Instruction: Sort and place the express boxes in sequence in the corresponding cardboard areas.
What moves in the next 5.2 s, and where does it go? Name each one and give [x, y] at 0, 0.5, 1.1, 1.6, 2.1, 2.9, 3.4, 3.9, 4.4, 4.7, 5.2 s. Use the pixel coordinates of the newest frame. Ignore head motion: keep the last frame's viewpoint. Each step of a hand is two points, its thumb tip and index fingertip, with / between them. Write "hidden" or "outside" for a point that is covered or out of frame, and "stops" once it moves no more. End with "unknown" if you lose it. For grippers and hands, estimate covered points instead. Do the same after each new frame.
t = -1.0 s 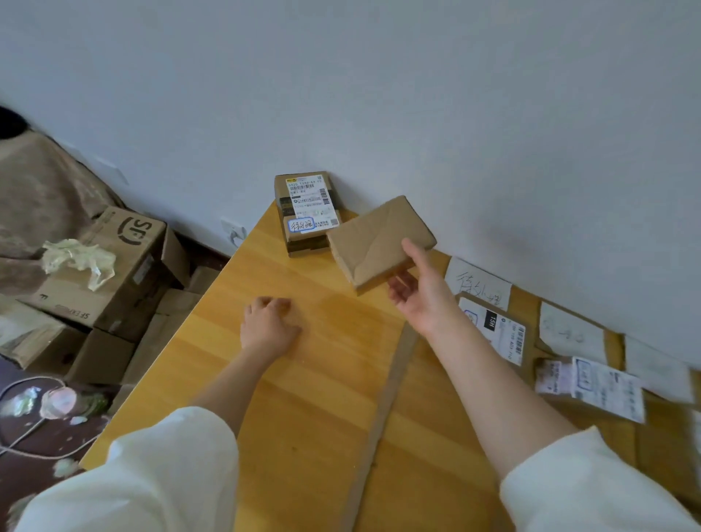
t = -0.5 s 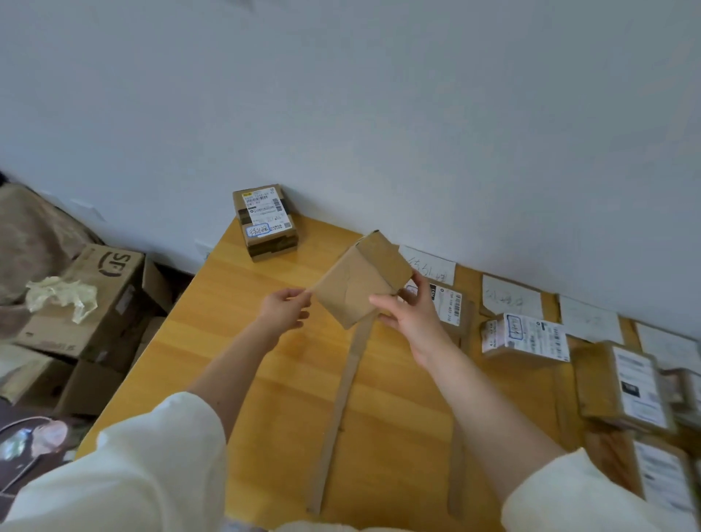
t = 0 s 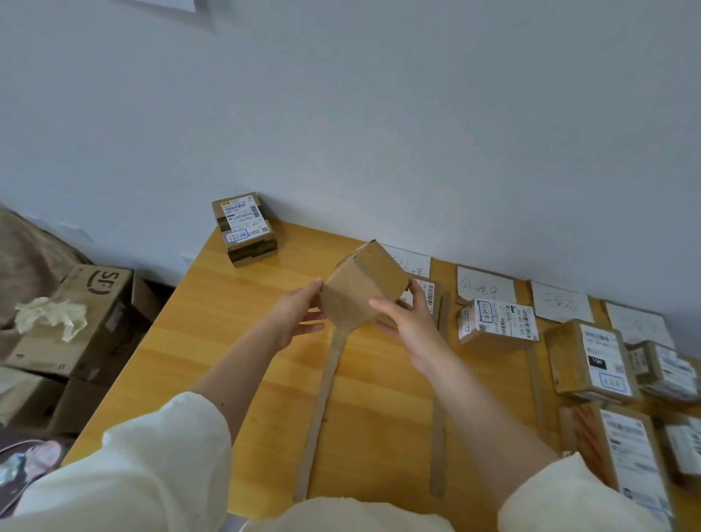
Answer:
plain brown box with white shipping label: [363, 286] [370, 310] [376, 316] [390, 344] [493, 402] [510, 387] [511, 377] stops
brown box with black tape and yellow-marked label: [244, 227] [244, 227] [244, 227] [244, 227] [244, 227] [244, 227] [244, 227] [244, 227] [244, 227] [245, 226] [254, 238]
left hand: [323, 283]/[325, 295] [328, 310]/[335, 288] [354, 295]/[352, 295] [375, 324]/[376, 319] [408, 387]/[399, 375] [406, 408]/[390, 395] [360, 365]/[360, 359] [240, 312]/[235, 301] [233, 272]/[213, 249] [240, 269]/[220, 244] [239, 289]/[231, 264]
right hand: [369, 299]/[399, 273] [391, 312]/[388, 304] [391, 327]/[386, 312] [415, 352]/[408, 353] [514, 410]/[504, 412] [538, 398]/[537, 391] [432, 330]/[428, 334] [286, 266]/[304, 255] [258, 228]/[280, 224] [257, 230]/[266, 228] [256, 241]/[284, 239]

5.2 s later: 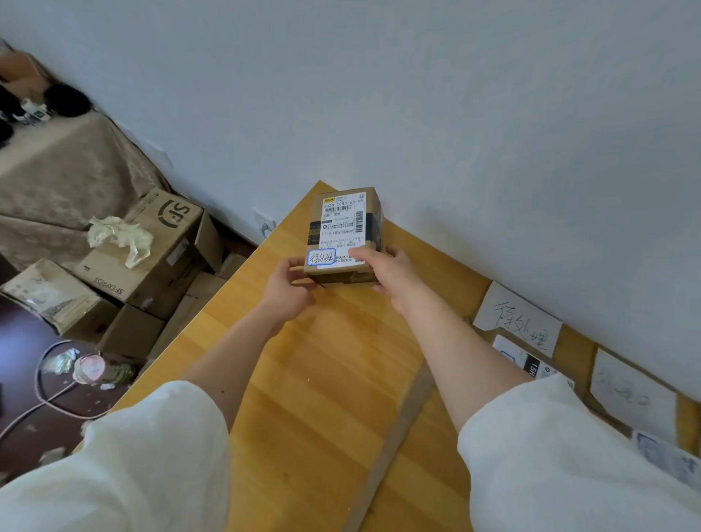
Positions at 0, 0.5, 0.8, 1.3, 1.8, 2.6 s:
brown box with black tape and yellow-marked label: [344, 235] [377, 261] [416, 300] [482, 473] [487, 487] [492, 483]
left hand: [310, 302]/[309, 264] [330, 344]/[330, 314] [346, 385]/[339, 357] [387, 442]/[387, 417] [444, 473]/[453, 472] [461, 486]/[464, 469]
right hand: [350, 250]/[381, 248] [398, 292]/[409, 278] [451, 358]/[442, 334] outside/[507, 516] outside/[508, 529] outside/[519, 518]

